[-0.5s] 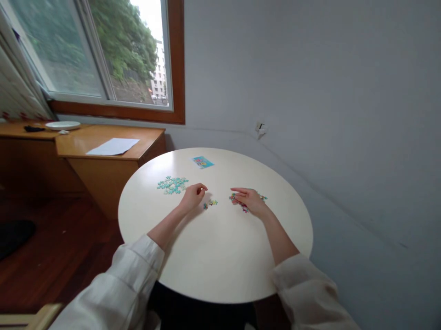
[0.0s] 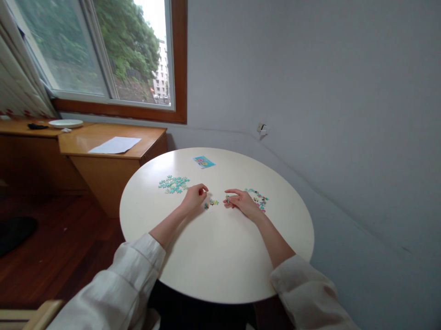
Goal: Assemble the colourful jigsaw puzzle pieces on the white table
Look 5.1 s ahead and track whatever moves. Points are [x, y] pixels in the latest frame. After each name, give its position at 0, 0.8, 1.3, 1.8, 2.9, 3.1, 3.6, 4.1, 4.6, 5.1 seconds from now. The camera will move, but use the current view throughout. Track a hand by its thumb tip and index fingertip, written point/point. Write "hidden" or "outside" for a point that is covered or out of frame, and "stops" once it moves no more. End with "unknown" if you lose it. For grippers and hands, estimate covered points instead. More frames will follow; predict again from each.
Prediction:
teal jigsaw piece: [227, 198] [222, 203] [219, 205] stops
left hand: [203, 194]/[208, 193] [206, 197]/[211, 198] [205, 203]/[216, 202] [206, 202]/[215, 202] [206, 203]/[215, 202] [205, 203]/[215, 202] [206, 203]/[215, 202] [205, 203]/[215, 201] [202, 198]/[208, 199] [203, 200]/[208, 201]
right hand: [226, 199]/[226, 194] [220, 204]/[219, 200] [218, 205]/[216, 203] [218, 206]/[216, 203] [217, 206]/[217, 206] [222, 203]/[218, 204] [223, 204]/[217, 205] [222, 203]/[216, 206] [222, 202]/[217, 202] [224, 205]/[216, 208]

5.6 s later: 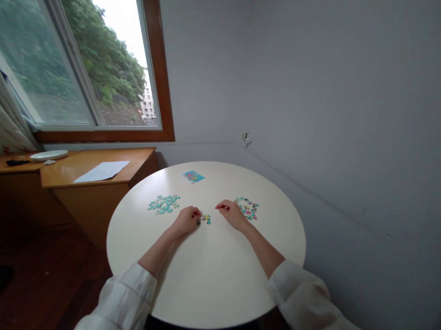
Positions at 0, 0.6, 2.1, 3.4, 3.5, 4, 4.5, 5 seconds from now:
right hand: [221, 209]/[215, 210] [244, 204]/[238, 200] [245, 201]/[238, 200] [245, 213]/[245, 212] [245, 213]/[245, 211] [245, 212]/[244, 210] [243, 212]/[245, 210] [240, 209]/[243, 210]

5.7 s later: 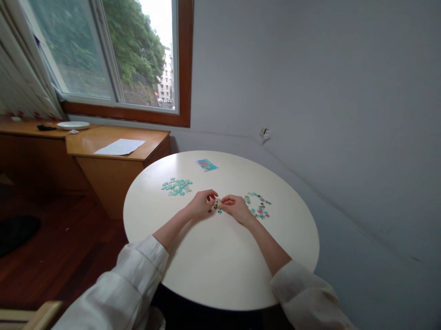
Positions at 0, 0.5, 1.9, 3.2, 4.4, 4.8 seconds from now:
left hand: [213, 201]/[218, 198] [216, 203]/[218, 204] [214, 207]/[215, 209] [214, 207]/[215, 207] [211, 204]/[213, 206] [208, 200]/[210, 202]

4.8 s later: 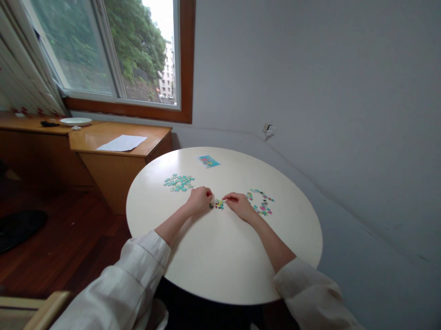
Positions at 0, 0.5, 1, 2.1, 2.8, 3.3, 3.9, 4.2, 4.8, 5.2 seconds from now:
left hand: [210, 196]/[212, 199] [213, 207]/[209, 200] [212, 207]/[210, 204] [213, 206]/[210, 201] [211, 206]/[212, 202] [211, 206]/[214, 203] stops
right hand: [226, 201]/[222, 201] [226, 201]/[222, 201] [226, 202]/[222, 202] [220, 209]/[217, 200] stops

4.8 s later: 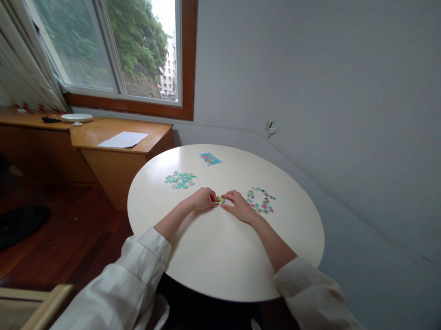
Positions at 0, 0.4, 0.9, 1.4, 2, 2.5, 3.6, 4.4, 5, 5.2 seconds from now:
left hand: [215, 206]/[216, 205] [215, 205]/[217, 203] [216, 205]/[217, 205] [215, 205]/[217, 205] [215, 204]/[216, 204] [210, 196]/[215, 196] [210, 199]/[218, 202] stops

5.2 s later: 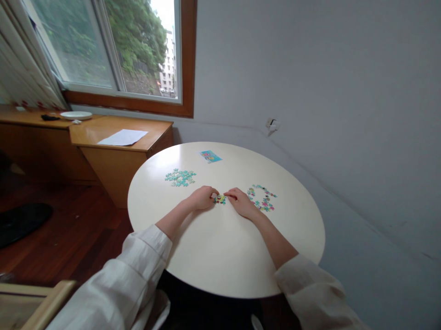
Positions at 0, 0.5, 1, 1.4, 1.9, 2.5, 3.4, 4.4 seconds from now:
left hand: [211, 199]/[219, 197] [212, 199]/[219, 198] [212, 199]/[219, 198] [212, 199]/[219, 198] [211, 198]/[220, 199] [211, 199]/[219, 198] [212, 199]/[219, 197] [213, 190]/[219, 187]
right hand: [229, 197]/[222, 196] [229, 197]/[221, 196] [229, 197]/[222, 196] [228, 197]/[222, 196] [228, 197]/[222, 196] [227, 196]/[221, 196] [227, 197]/[222, 197] [222, 203]/[220, 194]

